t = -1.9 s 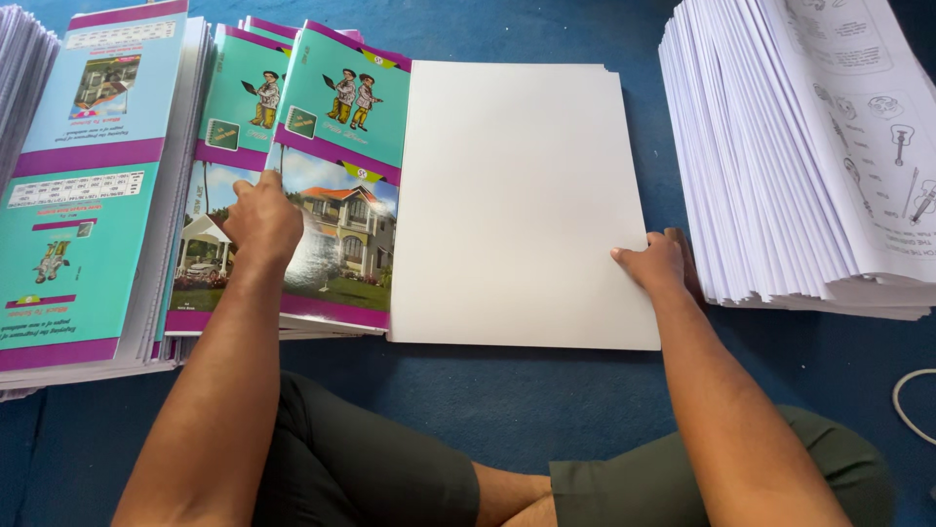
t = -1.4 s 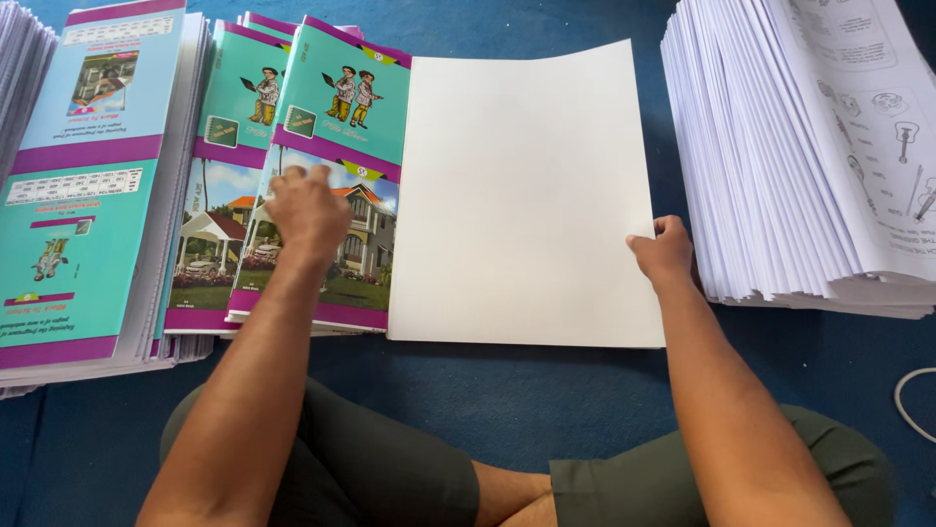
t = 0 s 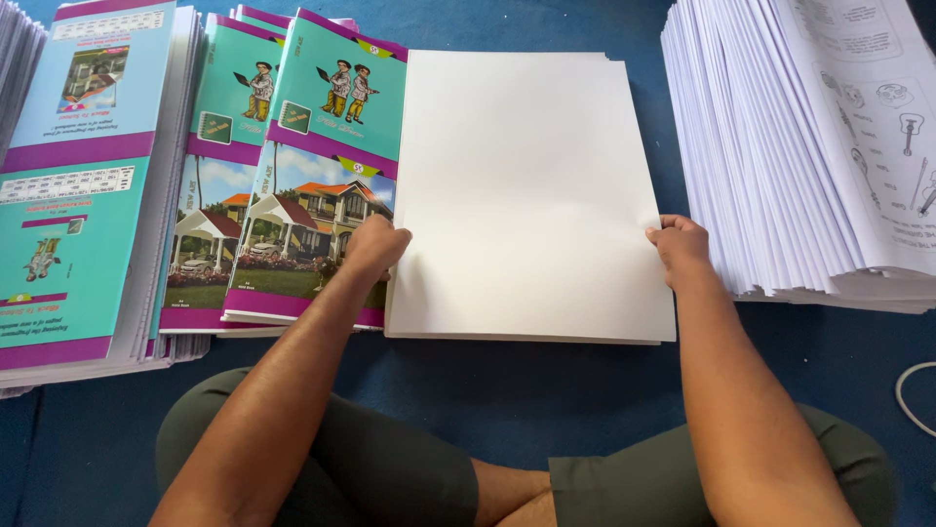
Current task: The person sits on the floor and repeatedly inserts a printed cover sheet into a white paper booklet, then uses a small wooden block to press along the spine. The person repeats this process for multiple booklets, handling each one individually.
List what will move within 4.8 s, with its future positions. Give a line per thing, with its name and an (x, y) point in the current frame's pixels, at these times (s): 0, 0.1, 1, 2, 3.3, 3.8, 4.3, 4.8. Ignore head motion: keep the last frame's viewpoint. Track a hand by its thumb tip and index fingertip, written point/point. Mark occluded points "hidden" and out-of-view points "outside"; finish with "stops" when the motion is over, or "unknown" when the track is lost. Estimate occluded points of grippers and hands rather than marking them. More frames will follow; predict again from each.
printed teal and purple cover sheet: (526, 193) (525, 191) (558, 173) (543, 70) outside outside outside outside
left hand: (405, 237)/(396, 250) (408, 235)/(400, 245) (457, 221)/(444, 205) (476, 101)/(457, 95) outside/(575, 11) outside outside outside
right hand: (644, 229)/(647, 222) (644, 230)/(646, 223) (696, 163)/(698, 161) (550, 53)/(550, 32) outside outside outside outside

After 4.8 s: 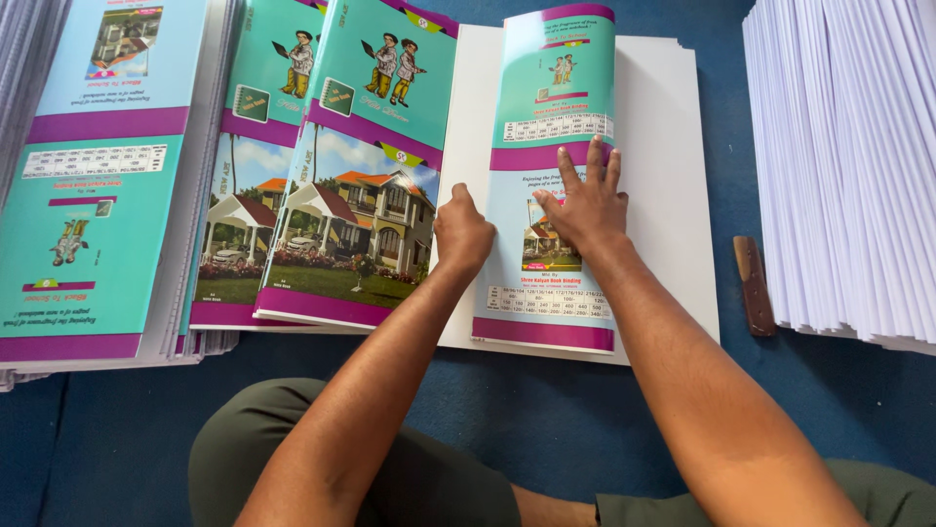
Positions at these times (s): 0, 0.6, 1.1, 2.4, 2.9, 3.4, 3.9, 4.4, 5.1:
printed teal and purple cover sheet: (550, 176) (536, 178) (527, 159) (525, 152) (522, 160) (519, 168) (520, 174) (523, 177) (528, 178)
small brown wooden block: (753, 285) (753, 285) (753, 285) (753, 285) (749, 305) (744, 324) (725, 295) (727, 260) (629, 210)
left hand: (485, 223)/(469, 202) (470, 231)/(480, 213) (505, 233)/(500, 194) (517, 225)/(519, 167) (512, 229)/(511, 170) (506, 238)/(507, 175) (507, 243)/(509, 182) (510, 244)/(512, 184) (513, 242)/(517, 184)
right hand: (534, 195)/(562, 150) (519, 200)/(550, 152) (514, 186)/(544, 127) (533, 176)/(568, 128) (627, 180)/(621, 158) (729, 288)/(738, 291) (703, 264)/(728, 267) (722, 257)/(737, 252) (630, 232)/(625, 212)

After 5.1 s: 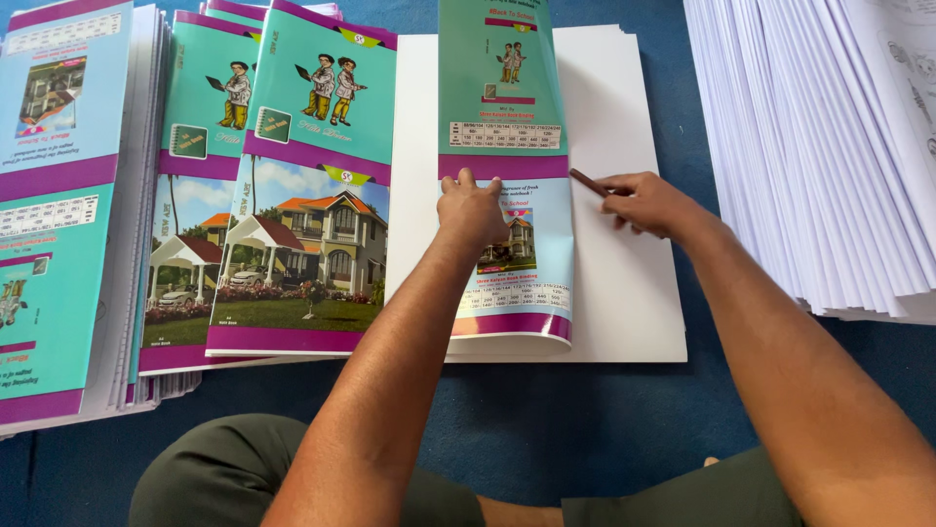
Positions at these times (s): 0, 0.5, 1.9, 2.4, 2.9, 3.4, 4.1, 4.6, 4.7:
printed teal and purple cover sheet: (505, 173) (508, 173) (503, 215) (499, 230) (494, 244) (487, 250) (487, 238) (485, 228) (486, 225)
small brown wooden block: (600, 189) (577, 218) (566, 132) (566, 107) (566, 87) (557, 102) (550, 170) (556, 229) (558, 239)
left hand: (499, 234)/(496, 180) (508, 233)/(499, 182) (500, 250)/(496, 221) (492, 282)/(487, 237) (485, 308)/(482, 250) (477, 313)/(476, 252) (474, 291)/(475, 241) (479, 286)/(459, 236) (474, 288)/(457, 234)
right hand: (604, 209)/(597, 191) (584, 229)/(564, 195) (576, 142)/(566, 115) (578, 118)/(575, 89) (578, 94)/(580, 68) (565, 112)/(566, 80) (558, 181)/(549, 150) (564, 238)/(543, 207) (568, 249)/(545, 217)

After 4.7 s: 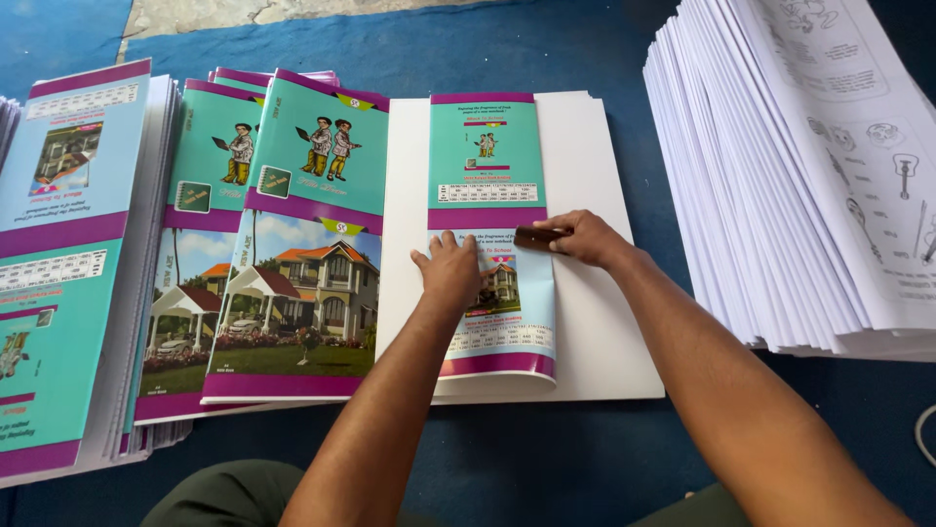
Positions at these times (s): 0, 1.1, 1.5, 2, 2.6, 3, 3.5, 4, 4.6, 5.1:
printed teal and purple cover sheet: (490, 230) (487, 200) (490, 189) (491, 175) (492, 166) (480, 162) (461, 154) (436, 95) (347, 129) (331, 151)
small brown wooden block: (547, 239) (589, 323) (608, 324) (682, 234) (748, 187) (753, 193) (759, 202) stops
left hand: (482, 280)/(467, 237) (477, 246)/(466, 210) (482, 242)/(470, 205) (500, 233)/(496, 203) (562, 249)/(533, 203) (550, 230)/(533, 189) (506, 209)/(506, 209) (428, 158)/(428, 155) (303, 161)/(296, 138) (275, 184)/(275, 171)
right hand: (555, 249)/(536, 225) (579, 324)/(547, 311) (591, 325)/(562, 315) (618, 250)/(607, 230) (680, 211)/(698, 205) (623, 223)/(654, 211) (628, 222)/(653, 213) (632, 220)/(661, 213) (637, 221)/(665, 215) (637, 214)/(664, 210)

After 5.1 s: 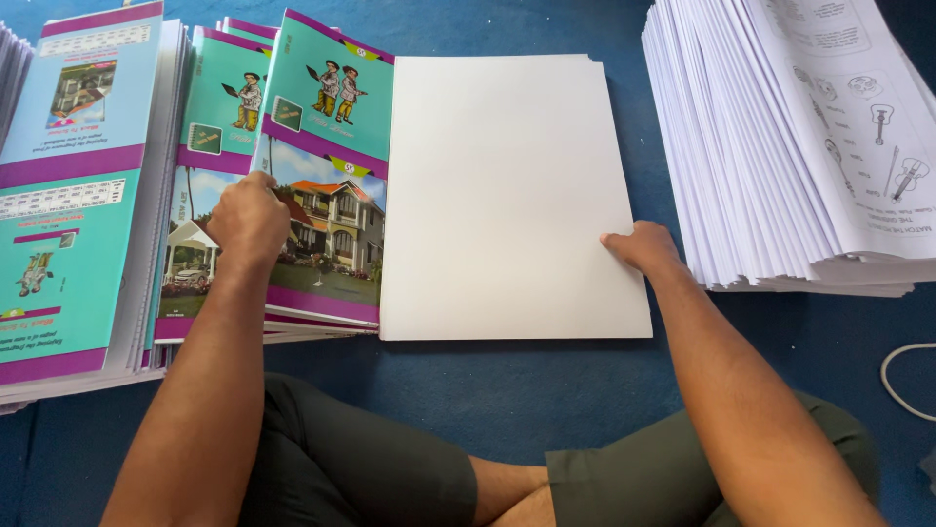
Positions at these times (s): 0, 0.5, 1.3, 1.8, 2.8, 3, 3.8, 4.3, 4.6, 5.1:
printed teal and purple cover sheet: (509, 195) (515, 196) (519, 185) (527, 196) (529, 190) (522, 187) (512, 179) (511, 179) (512, 182) (503, 181)
left hand: (269, 195)/(270, 182) (307, 192)/(295, 167) (391, 230)/(394, 232) (409, 241)/(404, 223) (447, 245)/(451, 229) (451, 252)/(449, 248) (478, 225)/(471, 240) (471, 231)/(449, 217) (459, 233)/(435, 215) (463, 237)/(436, 216)
right hand: (604, 238)/(631, 235) (610, 239)/(639, 224) (626, 214)/(630, 206) (636, 212)/(644, 187) (545, 206)/(547, 170) (521, 216)/(528, 178) (507, 209)/(511, 183) (511, 196)/(544, 148) (509, 205)/(539, 155) (500, 205)/(529, 156)

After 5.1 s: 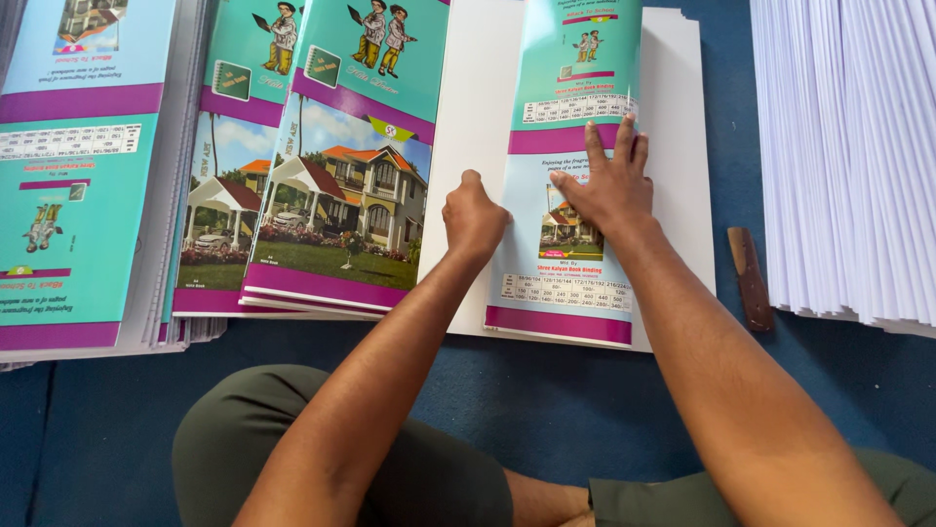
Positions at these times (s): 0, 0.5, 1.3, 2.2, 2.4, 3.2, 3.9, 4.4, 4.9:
printed teal and purple cover sheet: (569, 155) (567, 156) (565, 159) (567, 165) (566, 165) (567, 169) (560, 172) stops
small brown wooden block: (749, 278) (749, 278) (749, 278) (749, 278) (749, 278) (746, 282) (743, 286) (695, 203) (640, 218)
left hand: (506, 213)/(479, 186) (491, 207)/(478, 180) (531, 210)/(528, 191) (546, 234)/(547, 179) (548, 236)/(545, 175) (547, 242)/(545, 177) (540, 254)/(537, 185) (541, 255)/(537, 185) (542, 247)/(536, 178)
right hand: (552, 179)/(592, 123) (547, 181)/(588, 127) (568, 169)/(584, 133) (566, 179)/(615, 140) (565, 180)/(616, 142) (680, 188)/(685, 153) (723, 248)/(735, 247) (683, 206)/(684, 189) (628, 226)/(619, 191)

